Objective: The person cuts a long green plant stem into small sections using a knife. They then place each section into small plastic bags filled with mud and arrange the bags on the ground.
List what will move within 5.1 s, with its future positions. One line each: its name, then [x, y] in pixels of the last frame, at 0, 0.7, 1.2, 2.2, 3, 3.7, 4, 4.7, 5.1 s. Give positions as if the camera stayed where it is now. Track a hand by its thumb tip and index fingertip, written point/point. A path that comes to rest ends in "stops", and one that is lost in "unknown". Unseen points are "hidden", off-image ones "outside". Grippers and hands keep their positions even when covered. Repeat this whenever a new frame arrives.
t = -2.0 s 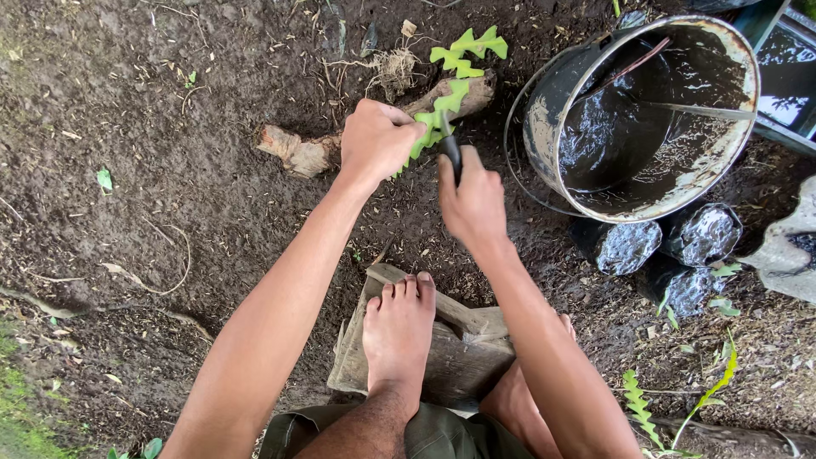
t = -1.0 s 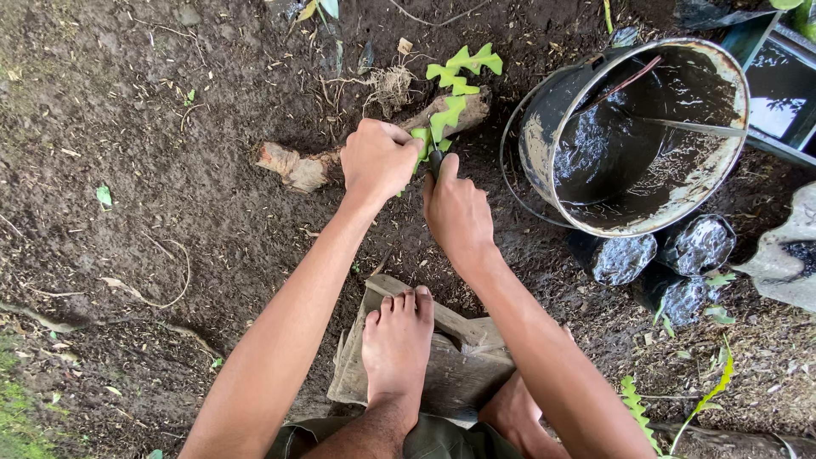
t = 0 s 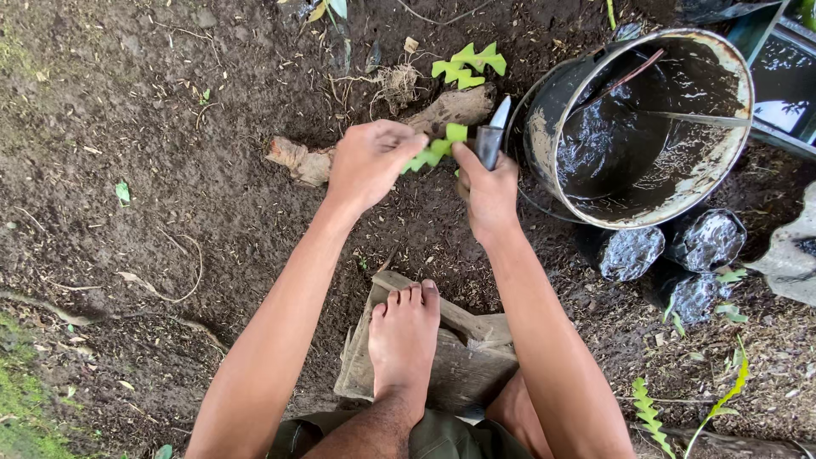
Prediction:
small knife with black handle: [491, 138] [453, 156] [437, 159] [444, 233] hidden hidden hidden hidden hidden
green zigzag stem cutting with roots: [423, 157] [428, 149] [426, 146] [407, 143] [434, 207] [482, 166] [514, 163] [525, 168] [603, 178]
green zigzag stem section: [453, 135] [451, 113] [451, 111] [436, 152] stops
left hand: [422, 143]/[416, 139] [423, 135]/[421, 133] [422, 136]/[419, 136] [395, 138]/[406, 137] [417, 192]/[433, 192] [466, 203]/[460, 184] [491, 231]/[494, 214] [490, 242]/[493, 224] [503, 237]/[513, 214]
right hand: [455, 149]/[465, 156] [447, 169]/[456, 170] [428, 169]/[444, 171] [438, 239]/[455, 222] [477, 221]/[472, 214] [496, 204]/[491, 191] [532, 199]/[514, 201] [532, 209]/[527, 192] [576, 223]/[568, 205]

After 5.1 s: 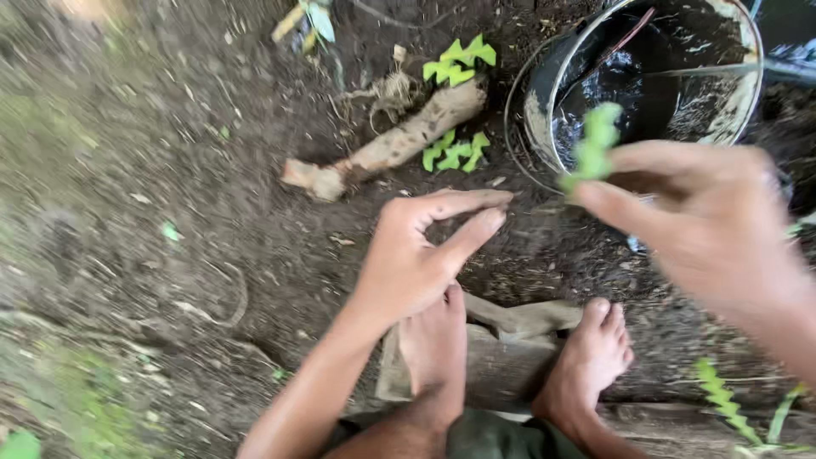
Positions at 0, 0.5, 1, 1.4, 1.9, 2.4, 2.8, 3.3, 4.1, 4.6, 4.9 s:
green zigzag stem cutting with roots: [593, 148] outside outside [775, 324] [780, 351] outside [806, 370] [788, 350] [796, 334] [815, 320] [797, 315]
left hand: [495, 222]/[504, 199] outside outside/[815, 399] [744, 329]/[745, 320] [685, 322]/[684, 291] [757, 337]/[755, 315] [791, 352]/[782, 339] [765, 346]/[761, 341] [782, 328]/[776, 317] [813, 322]/[814, 299] [801, 300]/[799, 291]
right hand: [572, 198]/[563, 181] outside outside [758, 335]/[760, 325] [762, 348]/[765, 342] [814, 338]/outside [786, 363]/[795, 356] [773, 356]/[780, 353] [781, 335]/[787, 328] [800, 321]/[801, 313] [793, 314]/[796, 310]

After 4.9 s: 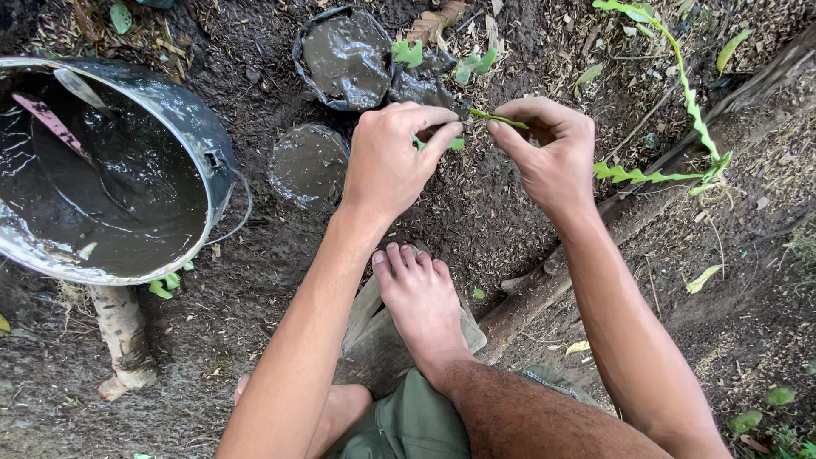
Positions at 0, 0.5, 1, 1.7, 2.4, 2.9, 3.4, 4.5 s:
green zigzag stem cutting with roots: [497, 119] [470, 121] [474, 124] [463, 122] [460, 127] [466, 122] [471, 122] [475, 128]
left hand: [457, 126]/[453, 113] [439, 121]/[436, 117] [436, 103]/[438, 112] [429, 138]/[430, 125] [438, 144]/[434, 127] [437, 162]/[432, 150] [438, 171]/[429, 156] [432, 189]/[426, 173]
right hand: [492, 124]/[494, 113] [486, 130]/[485, 117] [481, 142]/[482, 131] [475, 144]/[467, 123] [478, 134]/[465, 116] [473, 128]/[474, 140] [463, 123]/[477, 129] [485, 173]/[493, 148]

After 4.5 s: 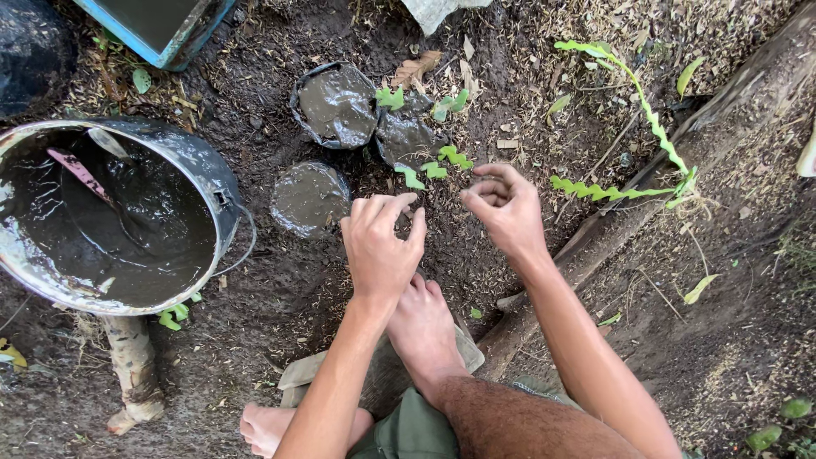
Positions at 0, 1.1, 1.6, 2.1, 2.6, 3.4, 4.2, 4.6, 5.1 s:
green zigzag stem section: [171, 317] [171, 317] [171, 317] [171, 317] [172, 306] [160, 335] [433, 188] [479, 135] [464, 137]
left hand: [418, 214]/[413, 199] [142, 414]/[150, 411] [180, 325]/[173, 326] [182, 323]/[178, 323] [191, 314]/[167, 311] [175, 346]/[177, 350] [244, 404]/[247, 375] [266, 418]/[260, 399] [263, 428]/[258, 395]
right hand: [467, 197]/[474, 174] [356, 333]/[345, 328] [368, 318]/[357, 306] [355, 327]/[342, 319] [354, 329]/[342, 318] [342, 331]/[331, 319] [442, 197]/[442, 184] [487, 137]/[492, 138] [467, 138]/[476, 144]

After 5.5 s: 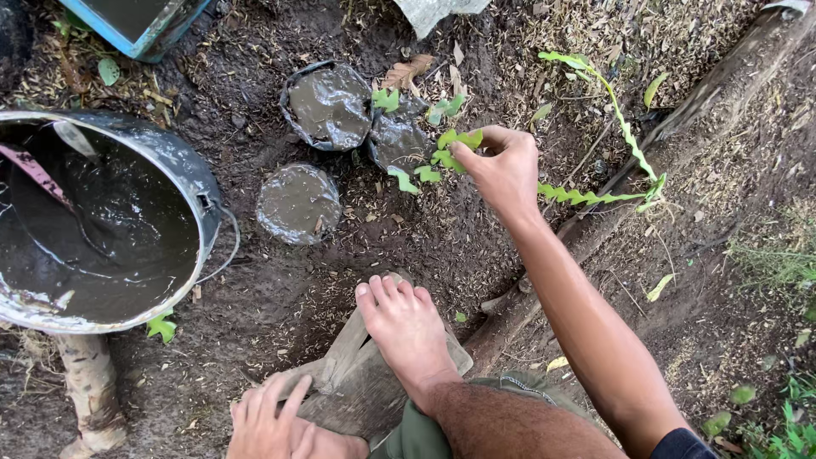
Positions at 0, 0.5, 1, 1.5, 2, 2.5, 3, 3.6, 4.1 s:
short green zigzag stem section: [161, 328] [161, 328] [161, 328] [161, 328] [161, 328] [161, 328] [161, 328] [183, 360] [226, 357]
left hand: [313, 424]/[307, 374] [308, 430]/[311, 374] [308, 430]/[310, 375] [308, 431]/[310, 375] [308, 429]/[308, 374] outside/[213, 423] [162, 345]/[139, 350] [209, 374]/[223, 357] [245, 401]/[247, 374]
right hand: [458, 145]/[460, 144] [453, 146]/[458, 157] [454, 139]/[460, 153] [456, 141]/[461, 150] [466, 151]/[472, 138] [477, 216]/[486, 222] [341, 310]/[339, 301] [261, 372]/[245, 349] [271, 349]/[263, 340]

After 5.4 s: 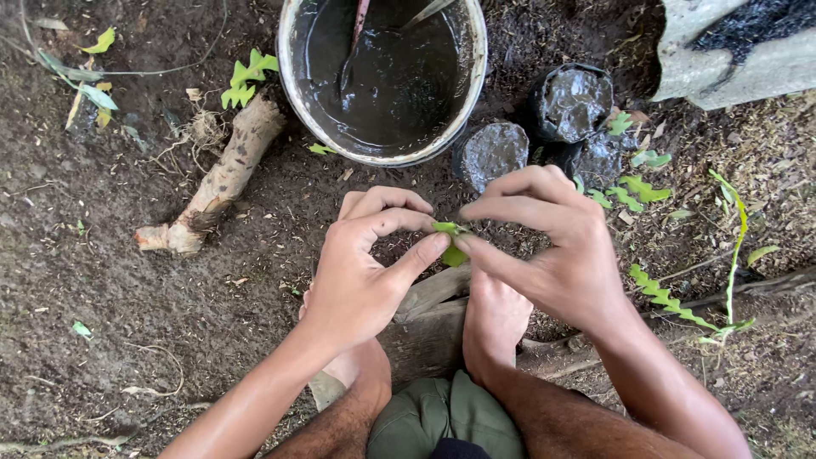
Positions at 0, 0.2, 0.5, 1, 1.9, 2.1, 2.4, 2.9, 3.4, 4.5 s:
short green zigzag stem section: [450, 242] [451, 255] [452, 257] [537, 185] [680, 153] [661, 141] [647, 133] [638, 138] [631, 135] [629, 133]
left hand: [440, 247]/[435, 231] [440, 255]/[437, 244] [440, 258]/[435, 248] [493, 229]/[498, 232] [364, 294]/[356, 277] [370, 296]/[365, 278] [372, 294]/[370, 277] [375, 293]/[369, 278] [374, 294]/[368, 279] [317, 182]/[302, 165]
right hand: [474, 241]/[475, 216] [482, 212]/[477, 199] [474, 252]/[469, 225] [555, 207]/[555, 191] [696, 158]/[693, 149] [672, 143]/[675, 140] [657, 139]/[662, 135] [645, 148]/[652, 142] [634, 146]/[641, 142] [453, 287]/[449, 269]

